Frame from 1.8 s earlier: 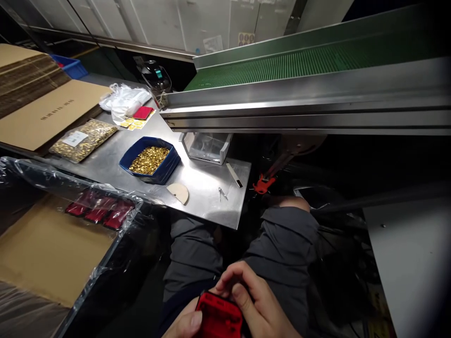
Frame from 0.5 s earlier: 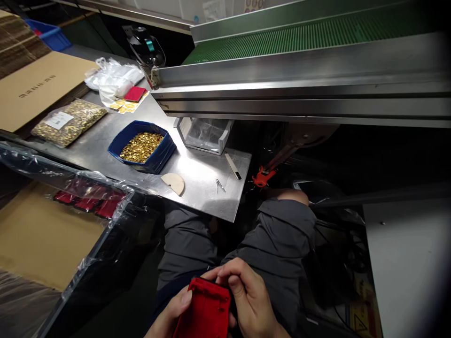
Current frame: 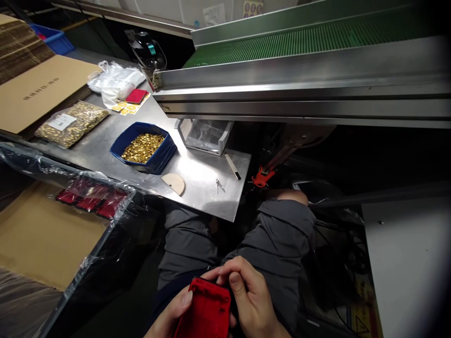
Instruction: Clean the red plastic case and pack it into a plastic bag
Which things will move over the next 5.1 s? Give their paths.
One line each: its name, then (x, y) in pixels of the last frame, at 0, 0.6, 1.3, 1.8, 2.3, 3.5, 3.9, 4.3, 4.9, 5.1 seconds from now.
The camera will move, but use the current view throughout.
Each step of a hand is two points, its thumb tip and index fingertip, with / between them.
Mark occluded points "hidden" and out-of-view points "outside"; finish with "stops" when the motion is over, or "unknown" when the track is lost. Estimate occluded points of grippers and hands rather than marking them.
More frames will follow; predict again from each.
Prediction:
red and black plastic case: (206, 315) (204, 314) (199, 327) (196, 326) (194, 325) (204, 329) (203, 327) (193, 334) outside outside
small metal nail clipper: (220, 186) (220, 186) (219, 185) (202, 281) (191, 298) (201, 294) (219, 269) (230, 222) (185, 306) (181, 309)
left hand: (192, 287)/(219, 269) (192, 287)/(221, 269) (175, 324)/(214, 273) (174, 329)/(205, 272) outside/(211, 269) (207, 331)/(209, 260) (188, 303)/(210, 270) (187, 290)/(218, 282) (187, 322)/(214, 305) (185, 314)/(208, 308)
right hand: (233, 273)/(221, 279) (242, 254)/(237, 256) (217, 189)/(222, 183) (215, 288)/(210, 269) (205, 308)/(201, 294) (215, 299)/(204, 295) (232, 274)/(229, 260) (232, 224)/(235, 220) (209, 309)/(199, 295) (207, 310)/(198, 295)

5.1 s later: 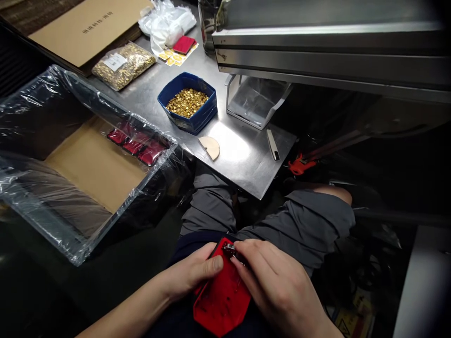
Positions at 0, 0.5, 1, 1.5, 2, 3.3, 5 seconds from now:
red and black plastic case: (221, 291) (222, 294) (224, 290) (231, 285) (226, 274) (221, 274) (224, 260)
small metal nail clipper: (233, 252) (234, 250) (259, 226) (253, 248) (228, 270) (254, 167) (255, 169)
left hand: (223, 257)/(237, 261) (227, 237)/(245, 263) (225, 237)/(251, 262) (215, 271)/(245, 239) (239, 297)/(238, 234) (200, 252)/(226, 230) (199, 260)/(231, 217)
right hand: (241, 262)/(234, 247) (248, 260)/(234, 249) (263, 236)/(261, 227) (253, 259)/(253, 250) (233, 283)/(228, 268) (252, 170)/(255, 168) (312, 223)/(327, 210)

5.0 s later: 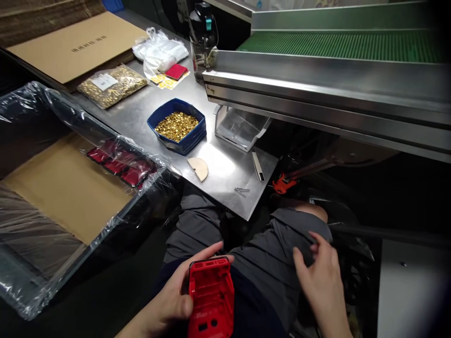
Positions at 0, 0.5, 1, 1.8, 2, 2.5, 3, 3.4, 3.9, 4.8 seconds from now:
red and black plastic case: (211, 300) (216, 299) (210, 306) (212, 299) (214, 292) (208, 274) (235, 255) (236, 255) (225, 271) (219, 265)
left hand: (184, 306)/(218, 245) (189, 318)/(226, 254) (191, 318)/(222, 263) (194, 280)/(223, 251) (203, 265)/(221, 247) (200, 243)/(222, 259) (200, 249)/(218, 244) (214, 277)/(215, 240) (207, 245)/(235, 261) (207, 247)/(225, 251)
right hand: (296, 245)/(307, 231) (319, 234)/(319, 219) (227, 258)/(216, 263) (306, 242)/(307, 230) (314, 276)/(319, 263) (224, 318)/(212, 290) (256, 247)/(241, 264) (250, 250)/(236, 265) (239, 268)/(228, 283) (249, 244)/(237, 243)

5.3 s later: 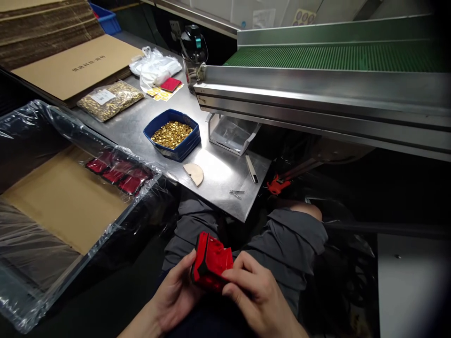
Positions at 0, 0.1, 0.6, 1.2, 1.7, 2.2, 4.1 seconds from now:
red and black plastic case: (212, 263) (209, 265) (203, 283) (205, 279) (212, 262) (197, 276) (195, 316)
beige half-round cleaning pad: (195, 174) (195, 174) (195, 174) (195, 174) (195, 174) (195, 174) (205, 337)
left hand: (197, 248)/(214, 250) (195, 242)/(218, 247) (193, 239)/(221, 246) (191, 236)/(219, 239) (178, 232)/(195, 227) (180, 237)/(213, 240) (195, 260)/(207, 262)
right hand: (225, 289)/(217, 285) (214, 301)/(212, 294) (297, 254)/(308, 274) (309, 246)/(311, 241) (227, 262)/(213, 260) (216, 271)/(202, 276) (217, 337)/(210, 320)

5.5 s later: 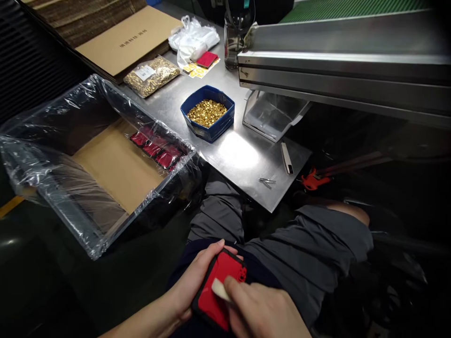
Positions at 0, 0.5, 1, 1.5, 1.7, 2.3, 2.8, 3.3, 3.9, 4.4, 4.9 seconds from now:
beige half-round cleaning pad: (221, 291) (230, 302) (241, 292) (242, 283) (230, 283) (230, 286) (239, 300) (238, 274) (227, 279) (235, 311) (233, 273)
left hand: (222, 241)/(236, 253) (224, 240)/(237, 254) (225, 238)/(237, 250) (225, 237)/(238, 251) (226, 238)/(239, 251) (223, 239)/(236, 252) (223, 239)/(235, 251) (223, 238)/(235, 250) (223, 238)/(236, 252) (231, 240)/(243, 258) (227, 239)/(240, 255)
right hand: (239, 300)/(232, 292) (244, 301)/(236, 297) (248, 298)/(237, 291) (250, 297)/(239, 291) (248, 302)/(239, 298) (248, 301)/(239, 296) (248, 301)/(239, 295) (247, 294)/(237, 285) (245, 299)/(237, 295) (249, 310)/(239, 311) (248, 298)/(239, 292)

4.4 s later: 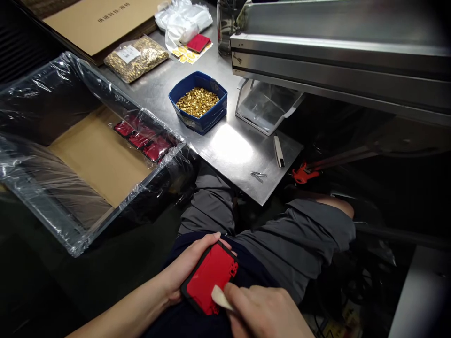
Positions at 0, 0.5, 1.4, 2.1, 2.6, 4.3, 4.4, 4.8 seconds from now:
red and black plastic case: (210, 279) (208, 276) (206, 271) (206, 275) (207, 275) (192, 226) (191, 226) (182, 246)
beige half-round cleaning pad: (221, 299) (221, 263) (220, 263) (224, 289) (223, 288) (227, 139) stops
orange air blow gun: (304, 175) (304, 175) (304, 175) (304, 175) (304, 175) (302, 177) (307, 188) (260, 253)
left hand: (220, 231)/(231, 248) (216, 230)/(229, 245) (214, 229)/(227, 242) (211, 232)/(224, 244) (212, 229)/(224, 242) (182, 203)/(198, 199) (180, 204)/(196, 200) (171, 223)/(185, 214)
right hand: (235, 296)/(226, 298) (235, 285)/(227, 281) (233, 285)/(227, 282) (232, 290)/(225, 287) (229, 290)/(224, 288) (304, 182)/(302, 167) (310, 189)/(300, 177) (279, 254)/(264, 251)

